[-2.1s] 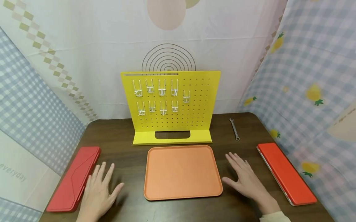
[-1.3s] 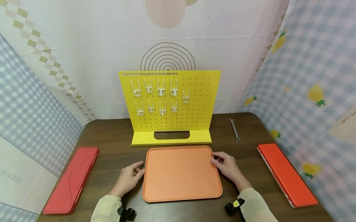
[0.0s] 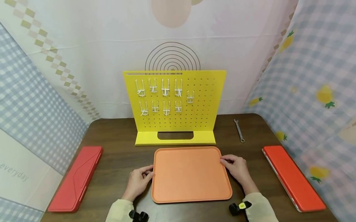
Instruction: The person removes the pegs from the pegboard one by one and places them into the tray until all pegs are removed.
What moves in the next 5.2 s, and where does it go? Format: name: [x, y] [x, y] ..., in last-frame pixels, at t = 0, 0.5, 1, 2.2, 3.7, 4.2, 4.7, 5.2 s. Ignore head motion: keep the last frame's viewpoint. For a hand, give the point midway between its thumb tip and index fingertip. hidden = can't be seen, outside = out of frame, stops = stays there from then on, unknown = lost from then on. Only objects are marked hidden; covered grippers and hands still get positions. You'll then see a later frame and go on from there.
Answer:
white wire peg hook: [141, 90] [141, 90] [141, 90] [140, 89] [139, 88] [140, 95] [149, 119] [173, 135]
left hand: [156, 169] [156, 169] [154, 168] [142, 93] [143, 91] [142, 100] [153, 126] [172, 141]

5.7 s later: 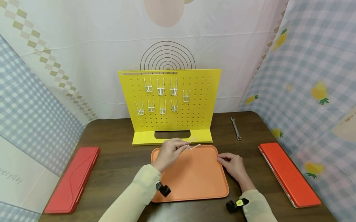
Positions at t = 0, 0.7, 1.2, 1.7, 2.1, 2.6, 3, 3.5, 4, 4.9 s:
white wire peg hook: [192, 146] [205, 156] [206, 155] [205, 156] stops
left hand: [190, 145] [205, 148] [206, 149] [207, 151] [206, 151] [205, 150] [205, 150] [205, 151] [205, 151] [197, 143]

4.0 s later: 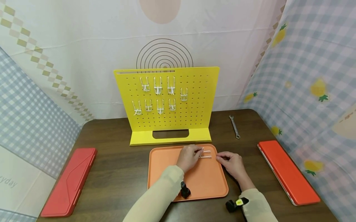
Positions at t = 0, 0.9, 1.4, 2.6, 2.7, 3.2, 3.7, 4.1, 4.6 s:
white wire peg hook: [145, 86] [145, 86] [145, 86] [145, 86] [145, 86] [145, 85] [144, 86] [146, 94] [152, 119]
left hand: [204, 150] [196, 143] [158, 113] [149, 88] [149, 88] [148, 87] [146, 89] [146, 97] [152, 121]

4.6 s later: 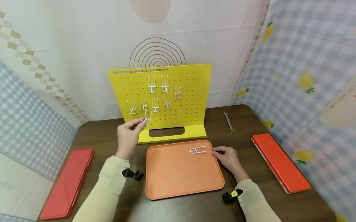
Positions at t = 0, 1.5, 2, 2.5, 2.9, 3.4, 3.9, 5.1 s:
white wire peg hook: [147, 118] [203, 161] stops
left hand: [147, 119] [205, 158] [205, 157] [204, 157] [204, 158] [205, 158] [190, 149] [133, 112]

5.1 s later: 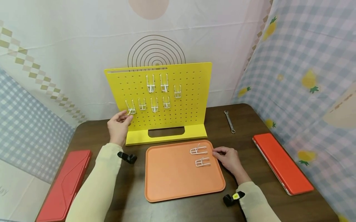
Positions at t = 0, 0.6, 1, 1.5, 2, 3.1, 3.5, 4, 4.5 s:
white wire peg hook: [131, 109] [131, 108] [131, 108] [131, 108] [130, 108] [170, 156] [195, 172] [206, 175] [207, 176]
left hand: [132, 113] [132, 112] [132, 112] [131, 111] [130, 112] [167, 157] [193, 169] [206, 172] [209, 173]

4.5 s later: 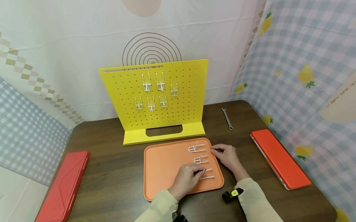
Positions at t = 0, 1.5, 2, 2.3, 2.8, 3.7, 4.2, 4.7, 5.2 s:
left hand: [207, 171] [206, 172] [206, 172] [206, 173] [201, 167] [144, 129] [145, 95] [151, 88] [151, 88]

